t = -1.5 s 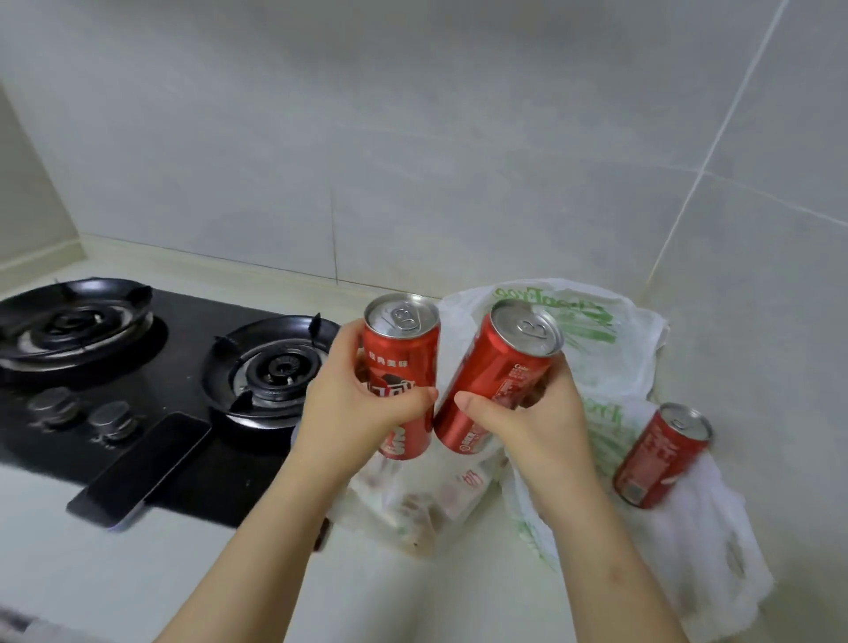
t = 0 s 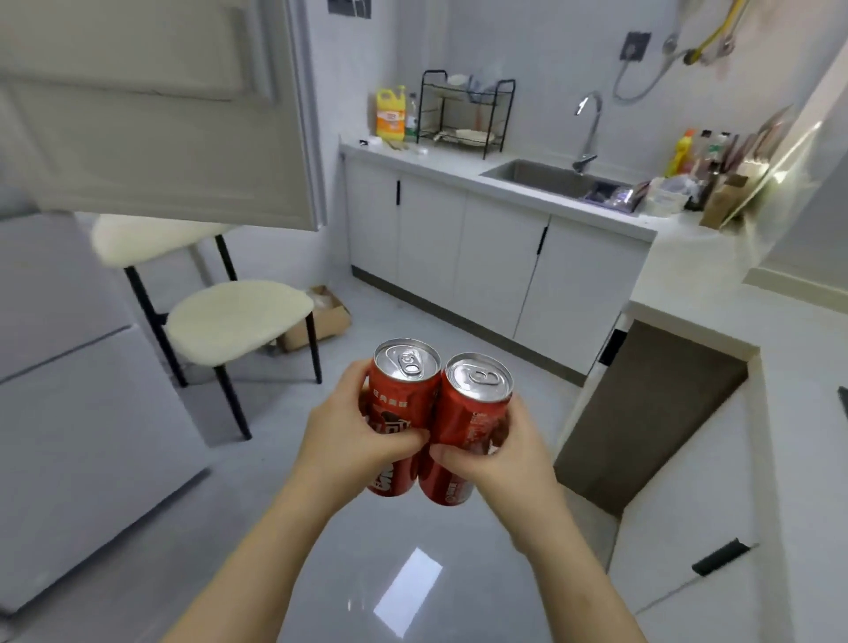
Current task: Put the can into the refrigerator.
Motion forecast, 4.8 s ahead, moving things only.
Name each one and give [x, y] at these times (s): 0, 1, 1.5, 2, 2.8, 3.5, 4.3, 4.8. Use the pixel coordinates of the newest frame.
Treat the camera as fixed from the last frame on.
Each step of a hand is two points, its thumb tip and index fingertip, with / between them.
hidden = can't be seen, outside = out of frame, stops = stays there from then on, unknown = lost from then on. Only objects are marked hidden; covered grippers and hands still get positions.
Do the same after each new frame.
red cola can: [399, 418] outside outside outside outside outside outside outside
red cola can: [464, 428] outside outside outside outside outside outside outside
left hand: [422, 437]/[407, 371] outside outside outside outside outside outside outside
right hand: [428, 454]/[462, 386] outside outside outside outside outside outside outside

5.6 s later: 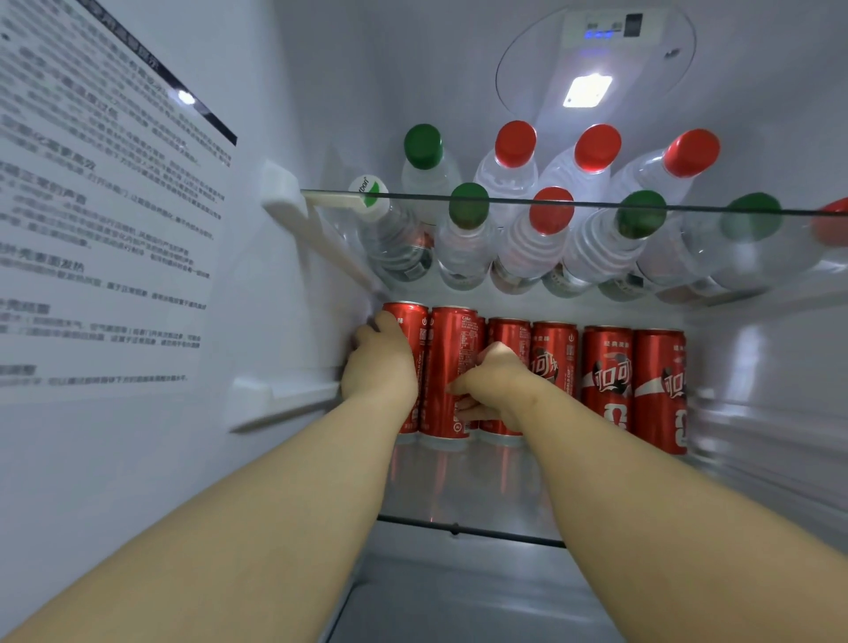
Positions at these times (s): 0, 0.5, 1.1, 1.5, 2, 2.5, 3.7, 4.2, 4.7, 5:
left hand: [399, 368]/[376, 320] [403, 372]/[384, 330] [414, 402]/[406, 370] [437, 394]/[423, 373] outside/[405, 636] outside unknown
right hand: [449, 390]/[467, 364] [441, 392]/[455, 370] [456, 417]/[466, 392] [491, 411]/[509, 375] outside/[536, 633] outside unknown

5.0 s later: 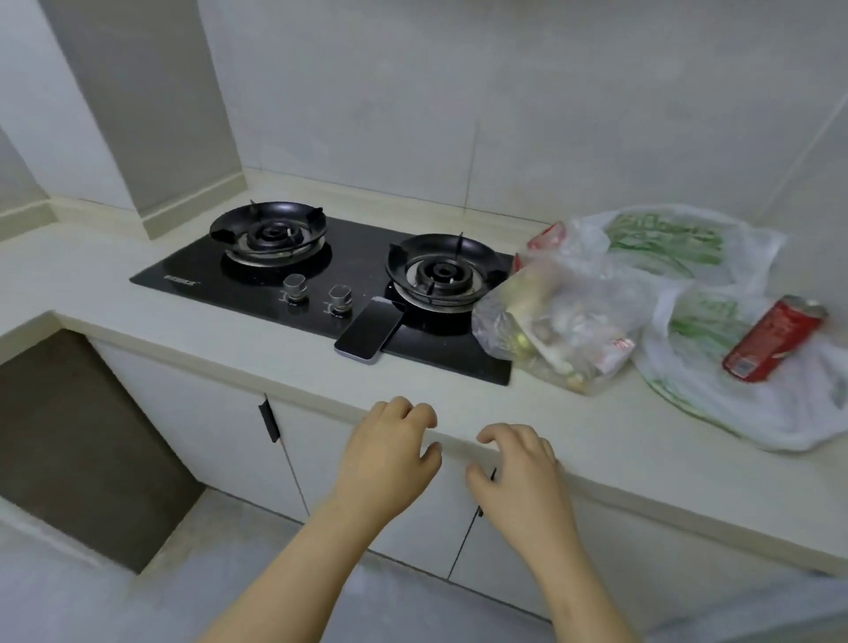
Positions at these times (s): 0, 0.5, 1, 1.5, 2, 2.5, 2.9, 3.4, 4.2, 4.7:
red cola can: [774, 339] [774, 339] [774, 339] [769, 337] [754, 348] [745, 348] [742, 352] [741, 305] [477, 318] outside
left hand: [444, 425]/[440, 398] [628, 359]/[623, 342] [722, 332]/[712, 318] [712, 310]/[706, 300] [705, 302]/[701, 293] [702, 304]/[696, 297] [707, 301]/[701, 294] [716, 262]/[702, 250] [446, 286]/[449, 296] outside
right hand: [471, 451]/[474, 422] [659, 381]/[660, 362] [774, 332]/[780, 318] [770, 322]/[794, 293] [779, 332]/[786, 321] [757, 322]/[788, 319] [749, 339]/[767, 315] [830, 279]/[825, 285] [528, 265]/[514, 280] [49, 590]/[56, 614]

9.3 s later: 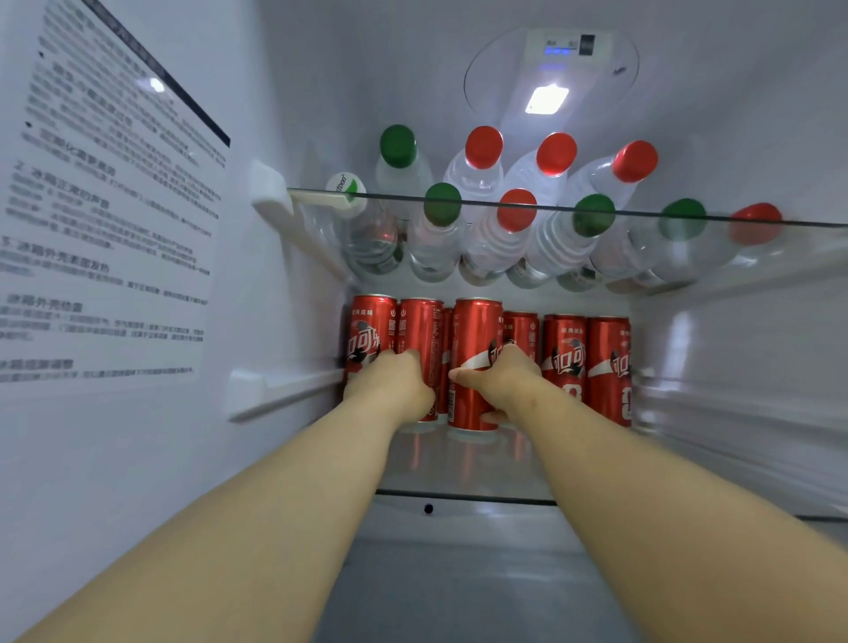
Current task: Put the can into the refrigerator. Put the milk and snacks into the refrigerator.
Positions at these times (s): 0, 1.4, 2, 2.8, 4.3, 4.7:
left hand: [421, 387]/[415, 372] [416, 392]/[406, 383] [471, 474]/[461, 471] outside unknown
right hand: [446, 367]/[480, 363] [462, 372]/[476, 350] [559, 491]/[573, 455] outside unknown

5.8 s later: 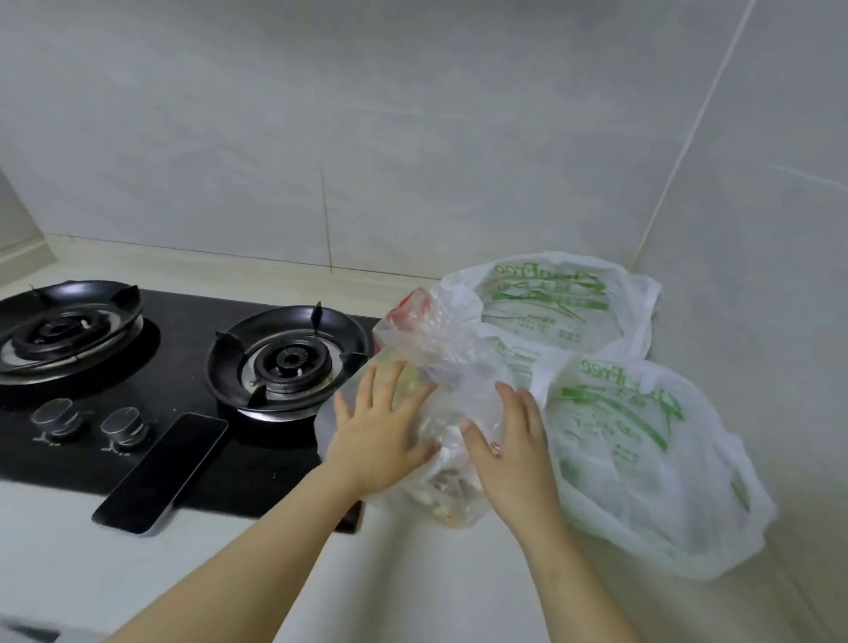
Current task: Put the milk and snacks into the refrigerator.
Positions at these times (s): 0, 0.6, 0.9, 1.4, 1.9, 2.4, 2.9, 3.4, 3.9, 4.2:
clear plastic bag of milk and snacks: [427, 404] [427, 410] [422, 420] [422, 432] [421, 442] [424, 442] [427, 450] [424, 443] [427, 447] [431, 452]
left hand: [437, 436]/[431, 374] [375, 412]/[379, 388] [422, 430]/[418, 392] [397, 453]/[404, 448] [351, 439]/[365, 428] [371, 492]/[392, 484] [350, 515]/[366, 469] [332, 436]/[340, 408] [391, 393]/[388, 389] [423, 378]/[421, 351]
right hand: [463, 418]/[497, 374] [422, 461]/[406, 454] [427, 492]/[418, 464] [424, 426]/[426, 405] [475, 425]/[491, 418] [461, 495]/[461, 504] [537, 490]/[547, 476] [474, 434]/[490, 397] [489, 396]/[487, 372] [492, 376]/[488, 364]

